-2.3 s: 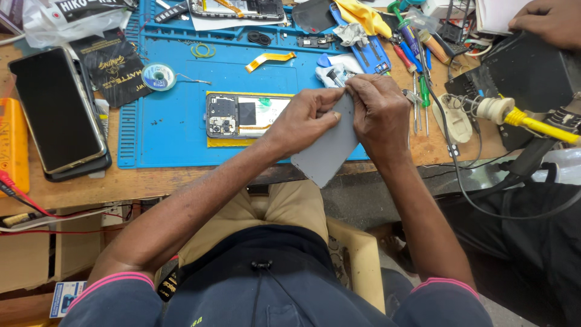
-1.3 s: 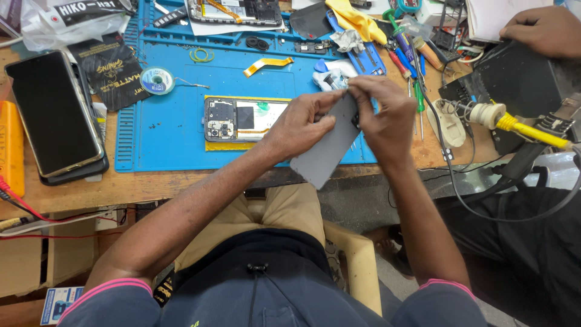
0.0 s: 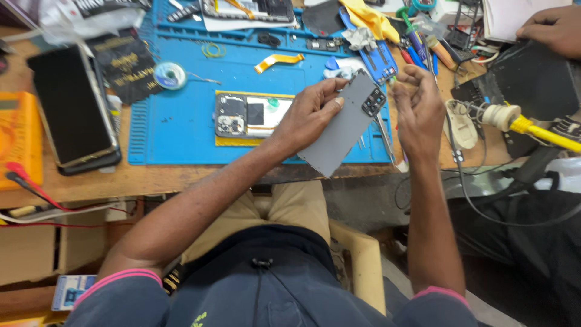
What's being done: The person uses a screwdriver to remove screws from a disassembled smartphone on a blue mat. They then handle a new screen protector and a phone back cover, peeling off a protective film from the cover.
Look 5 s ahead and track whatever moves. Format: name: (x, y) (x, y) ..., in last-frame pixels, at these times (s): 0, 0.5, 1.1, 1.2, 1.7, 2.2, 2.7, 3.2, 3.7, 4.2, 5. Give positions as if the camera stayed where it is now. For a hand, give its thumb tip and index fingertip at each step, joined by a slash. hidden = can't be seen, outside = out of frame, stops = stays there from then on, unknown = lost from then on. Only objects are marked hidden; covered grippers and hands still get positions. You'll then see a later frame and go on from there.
grey phone back cover: (342, 124) (372, 136) (373, 176) (377, 174) (361, 184) (352, 183) (360, 188) (353, 193) (359, 196) (356, 194) (338, 184)
left hand: (340, 101)/(349, 85) (365, 93)/(359, 92) (371, 137)/(366, 134) (373, 137)/(365, 134) (355, 145)/(352, 144) (345, 142)/(340, 142) (359, 146)/(347, 155) (352, 144)/(351, 156) (352, 151)/(355, 149) (360, 148)/(362, 145) (356, 137)/(350, 139)
right hand: (403, 82)/(402, 74) (388, 132)/(417, 96) (391, 169)/(418, 141) (393, 168)/(419, 140) (381, 177)/(404, 142) (373, 175)/(399, 141) (379, 186)/(405, 156) (368, 185)/(394, 158) (376, 178)/(401, 154) (371, 178)/(396, 153) (363, 174)/(363, 167)

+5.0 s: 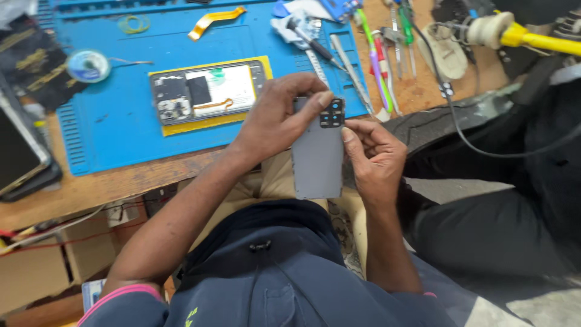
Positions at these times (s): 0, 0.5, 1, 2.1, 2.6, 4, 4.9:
grey phone back cover: (319, 147) (320, 150) (312, 148) (304, 147) (302, 147) (297, 149) (287, 112)
left hand: (325, 93)/(321, 96) (321, 105)/(322, 105) (303, 101)/(304, 96) (312, 120)/(314, 123) (309, 120)/(310, 122) (307, 120)/(306, 122) (291, 85)/(292, 79)
right hand: (344, 131)/(344, 123) (344, 115)/(347, 108) (335, 120)/(333, 117) (327, 114)/(326, 108) (325, 115)/(325, 111) (391, 75)/(383, 84) (357, 150)/(358, 137)

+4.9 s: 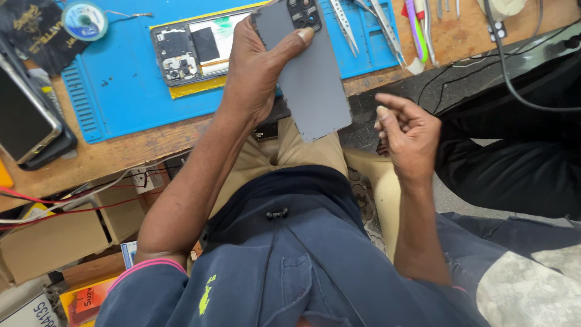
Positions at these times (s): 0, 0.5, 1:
grey phone back cover: (304, 68) (317, 59) (293, 50)
left hand: (308, 34)/(309, 27) (303, 30)/(324, 19) (269, 41)/(311, 1)
right hand: (382, 111)/(384, 95) (361, 98)/(359, 93) (346, 98)/(341, 90)

